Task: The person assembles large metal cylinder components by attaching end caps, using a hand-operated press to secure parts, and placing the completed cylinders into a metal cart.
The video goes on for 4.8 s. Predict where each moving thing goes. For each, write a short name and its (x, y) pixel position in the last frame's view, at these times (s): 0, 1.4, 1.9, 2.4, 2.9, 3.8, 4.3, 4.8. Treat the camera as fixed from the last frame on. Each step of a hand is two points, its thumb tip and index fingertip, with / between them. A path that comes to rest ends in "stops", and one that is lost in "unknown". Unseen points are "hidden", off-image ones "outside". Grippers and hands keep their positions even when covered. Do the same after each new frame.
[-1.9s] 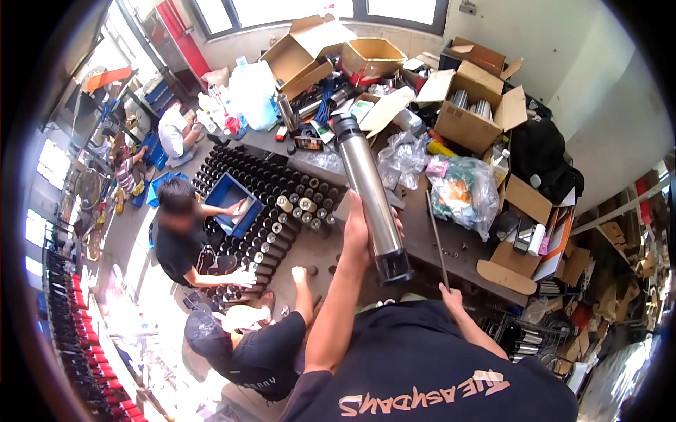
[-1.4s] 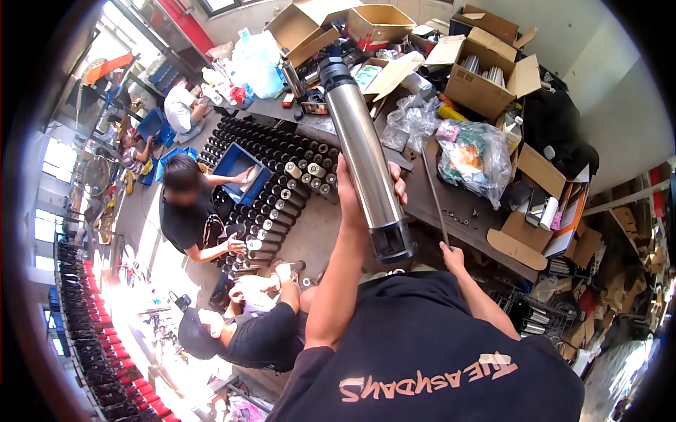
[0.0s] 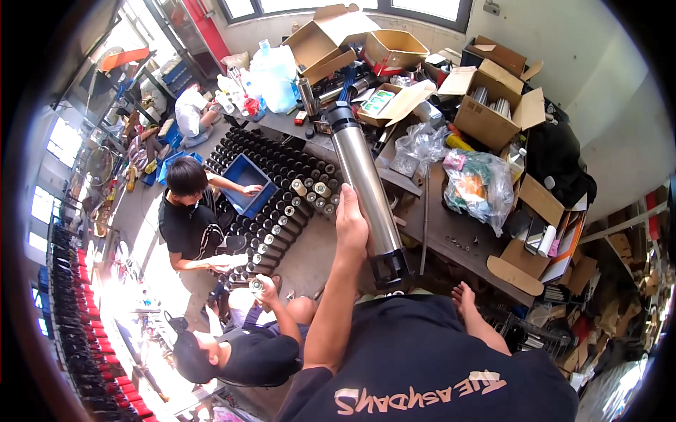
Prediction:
steel cylinder with black end caps: (365, 193) (504, 337) (504, 388) hidden hidden hidden hidden hidden
steel cylinder with black end caps: hidden hidden hidden hidden hidden (338, 267) (375, 162) (372, 157)
long dark metal rod: (426, 219) (426, 219) (426, 219) (426, 219) (426, 219) (445, 231) (473, 246) (460, 228)
left hand: (340, 187)/(368, 189) (504, 323)/(506, 319) (426, 343)/(425, 338) (350, 313)/(344, 318) (350, 265)/(341, 263) (361, 276)/(339, 245) (377, 128)/(369, 124) (386, 129)/(360, 139)
right hand: (462, 281)/(458, 284) (497, 341)/(482, 337) (498, 382)/(493, 392) (498, 377)/(499, 382) (434, 286)/(440, 281) (461, 281)/(464, 292) (480, 303)/(482, 313) (474, 296)/(476, 306)

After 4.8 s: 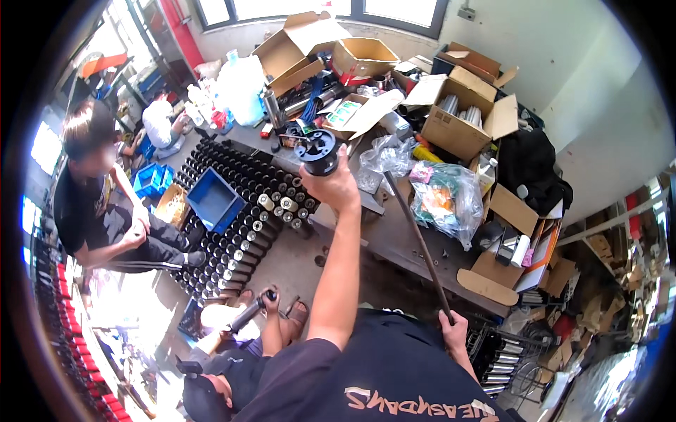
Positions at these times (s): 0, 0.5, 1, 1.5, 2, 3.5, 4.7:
steel cylinder with black end caps: (327, 177) (338, 179) (330, 181) (353, 191) (328, 177) (341, 182) (341, 180)
long dark metal rod: (424, 248) (433, 248) (441, 235) (437, 255) (432, 255) (422, 250) (340, 248)
left hand: (343, 147)/(315, 159) (355, 136)/(326, 143) (338, 138)/(307, 152) (376, 171)/(340, 173) (327, 135)/(303, 143) (352, 154)/(324, 166) (352, 179)/(332, 162)
right hand: (442, 313)/(445, 322) (453, 312)/(456, 323) (456, 304)/(458, 317) (452, 315)/(453, 327) (444, 320)/(447, 332) (441, 312)/(445, 323) (404, 341)/(399, 319)

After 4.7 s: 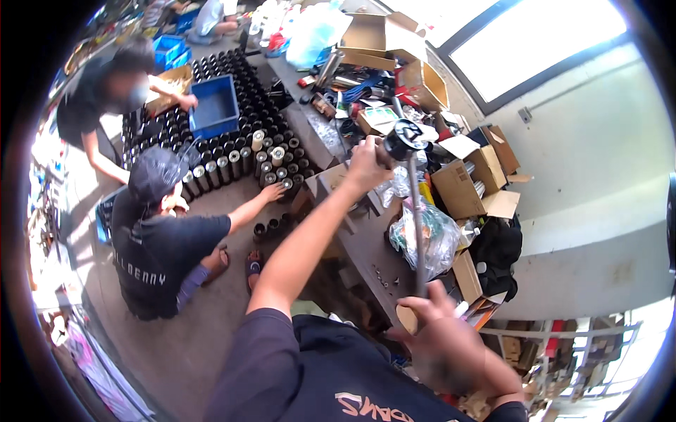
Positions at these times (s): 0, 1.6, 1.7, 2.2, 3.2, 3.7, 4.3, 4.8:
steel cylinder with black end caps: (380, 165) (362, 163) (371, 170) (378, 164) (380, 168) (380, 167) (359, 154) (436, 196)
long dark metal rod: (417, 211) (399, 136) (413, 161) (417, 156) (419, 162) (422, 159) (406, 166) (388, 245)
left hand: (390, 170)/(385, 146) (349, 109)/(336, 110) (350, 104)/(335, 103) (344, 100)/(333, 100) (359, 102)/(350, 106) (363, 104)/(354, 107) (355, 142)/(368, 151) (426, 196)/(445, 211)
right hand: (391, 331)/(408, 304) (449, 124)/(449, 124) (469, 169)/(465, 173) (471, 186)/(465, 192) (470, 192)/(463, 198) (477, 193)/(472, 201) (476, 212)/(472, 219) (381, 294)/(373, 315)

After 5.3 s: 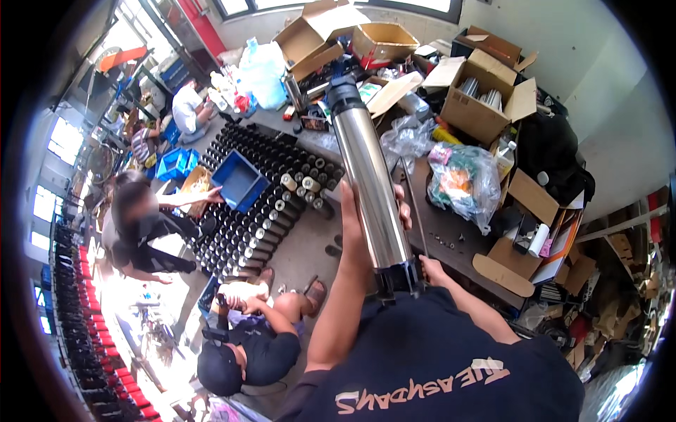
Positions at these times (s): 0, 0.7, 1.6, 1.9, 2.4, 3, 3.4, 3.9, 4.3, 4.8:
steel cylinder with black end caps: (372, 188) (349, 210) (349, 224) (347, 171) (349, 157) (346, 160) (345, 162) (342, 162) (352, 164) (344, 161)
long dark metal rod: (415, 211) (415, 211) (426, 207) (417, 205) (428, 169) (413, 153) (413, 194) (403, 205) (332, 227) (309, 215)
left hand: (337, 184)/(393, 184) (370, 276)/(375, 226) (334, 216)/(361, 216) (339, 170)/(350, 175) (365, 141)/(340, 133) (358, 149)/(341, 138) (357, 162)/(346, 141) (355, 163)/(355, 139) (356, 161)/(358, 136) (276, 305)/(271, 304)
right hand: (420, 255)/(422, 265) (418, 259)/(421, 269) (444, 269)/(448, 279) (461, 271)/(466, 277) (499, 232)/(506, 238) (490, 189)/(506, 191) (481, 256)/(502, 257) (418, 307)/(435, 322) (276, 297)/(280, 312) (355, 127)/(359, 103)

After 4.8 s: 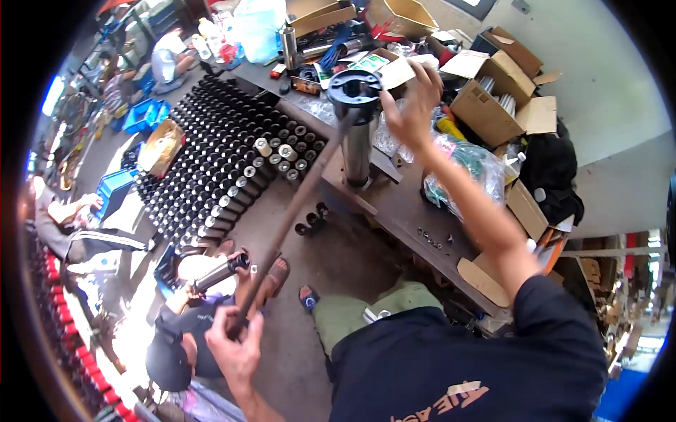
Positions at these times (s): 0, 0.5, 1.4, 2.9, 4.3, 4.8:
steel cylinder with black end caps: (356, 137) (348, 137) (359, 137) (329, 180) (351, 191) (340, 221)
long dark metal rod: (301, 200) (323, 89) (389, 92) (508, 211) (415, 250) (459, 238)
left hand: (254, 316)/(246, 313) (290, 159)/(268, 166) (282, 81)/(265, 82) (313, 216)/(290, 179) (317, 176)/(374, 212) (324, 216)/(353, 224)
right hand: (379, 98)/(393, 70) (400, 44)/(401, 40) (492, 121)/(502, 115) (453, 265)/(451, 272) (407, 277)/(411, 275) (405, 251)/(402, 262)

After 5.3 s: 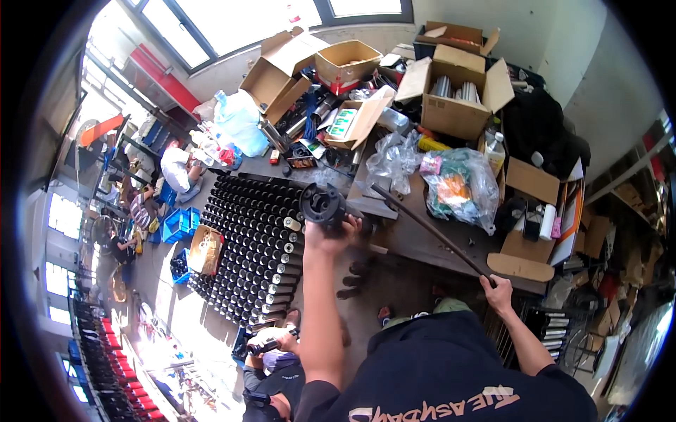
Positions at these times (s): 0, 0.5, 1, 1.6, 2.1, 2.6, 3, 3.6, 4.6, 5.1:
steel cylinder with black end caps: (336, 214) (348, 203) (347, 196) (347, 197) (339, 195) (344, 209) (355, 249) (333, 256) (348, 256) (331, 254)
long dark metal rod: (435, 233) (403, 193) (376, 197) (362, 178) (371, 214) (483, 268) (429, 292) (402, 257) (410, 249) (410, 249)
left hand: (323, 203)/(346, 210) (328, 186)/(350, 190) (335, 186)/(353, 185) (339, 181)/(359, 189) (337, 180)/(351, 188) (337, 192)/(348, 197) (337, 262)/(377, 235) (308, 253)/(343, 242) (317, 247)/(358, 244) (299, 263)/(329, 233)
right hand: (481, 276)/(491, 285) (492, 235)/(501, 241) (502, 237)/(510, 250) (483, 192)/(484, 197) (470, 200)/(472, 211) (544, 230)/(541, 237) (466, 310)/(471, 321) (426, 260)/(425, 270) (476, 298)/(476, 305) (469, 293)/(470, 299)

